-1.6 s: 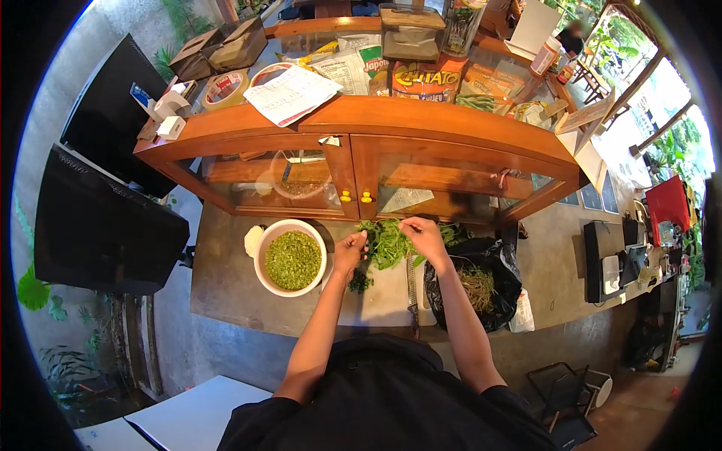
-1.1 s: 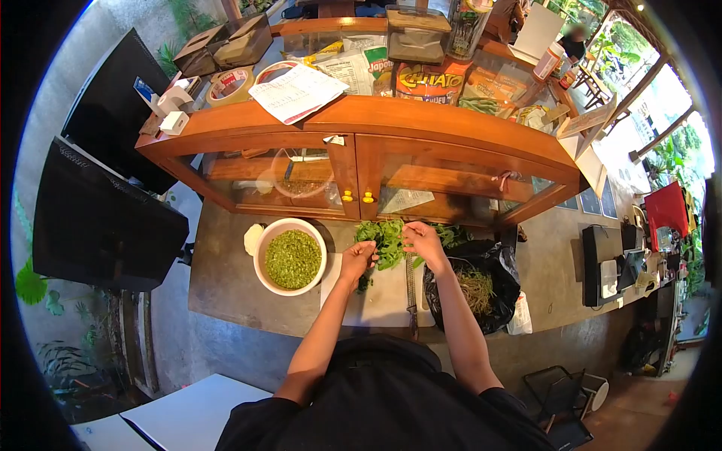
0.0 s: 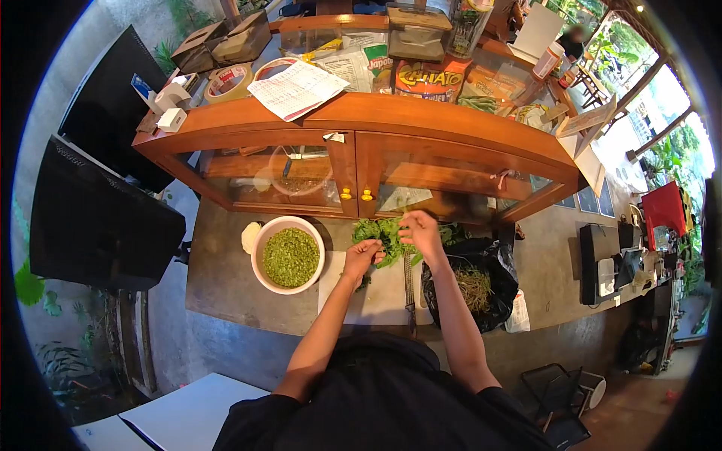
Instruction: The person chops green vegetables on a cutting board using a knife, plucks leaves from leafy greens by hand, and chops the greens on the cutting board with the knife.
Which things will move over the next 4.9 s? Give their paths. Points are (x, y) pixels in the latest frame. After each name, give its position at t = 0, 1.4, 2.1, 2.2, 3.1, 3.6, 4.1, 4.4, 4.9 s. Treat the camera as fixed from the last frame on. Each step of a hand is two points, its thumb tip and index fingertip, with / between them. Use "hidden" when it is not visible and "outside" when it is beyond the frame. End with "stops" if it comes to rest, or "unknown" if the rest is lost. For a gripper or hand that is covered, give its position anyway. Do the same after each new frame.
small bunch of green sprigs: (373, 256) (384, 259) (379, 257) (375, 259) (368, 285) (373, 302) (367, 317) (369, 317) (364, 324)
left hand: (380, 239)/(382, 241) (386, 253)/(389, 254) (382, 250)/(381, 248) (383, 252)/(381, 251) (368, 278)/(361, 262) (371, 286)/(380, 283) (376, 304)/(379, 303) (378, 312)/(377, 313) (375, 313)/(375, 313)
right hand: (411, 208)/(405, 210) (390, 249)/(390, 248) (391, 254)/(390, 252) (386, 259)/(386, 257) (395, 289)/(393, 287) (391, 295)/(383, 292) (385, 299)/(381, 297) (384, 309)/(381, 306) (404, 307)/(413, 303)

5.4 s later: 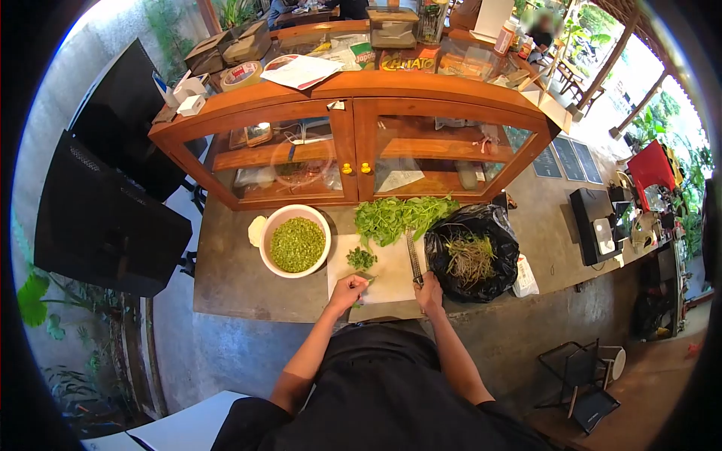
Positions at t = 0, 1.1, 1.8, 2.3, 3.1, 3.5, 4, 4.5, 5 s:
kitchen knife: (415, 266) (385, 275) (379, 273) (379, 275) (377, 273) stops
small bunch of green sprigs: (362, 290) (351, 283) stops
left hand: (367, 279)/(367, 281) (350, 275)/(348, 272) stops
right hand: (416, 280)/(425, 274) (404, 294)/(406, 285) (404, 292)/(406, 288) (408, 294)/(405, 289) (404, 293)/(406, 290) (401, 293)/(400, 291) (399, 293)/(397, 289) (402, 291)/(398, 284) (400, 294)/(398, 292)

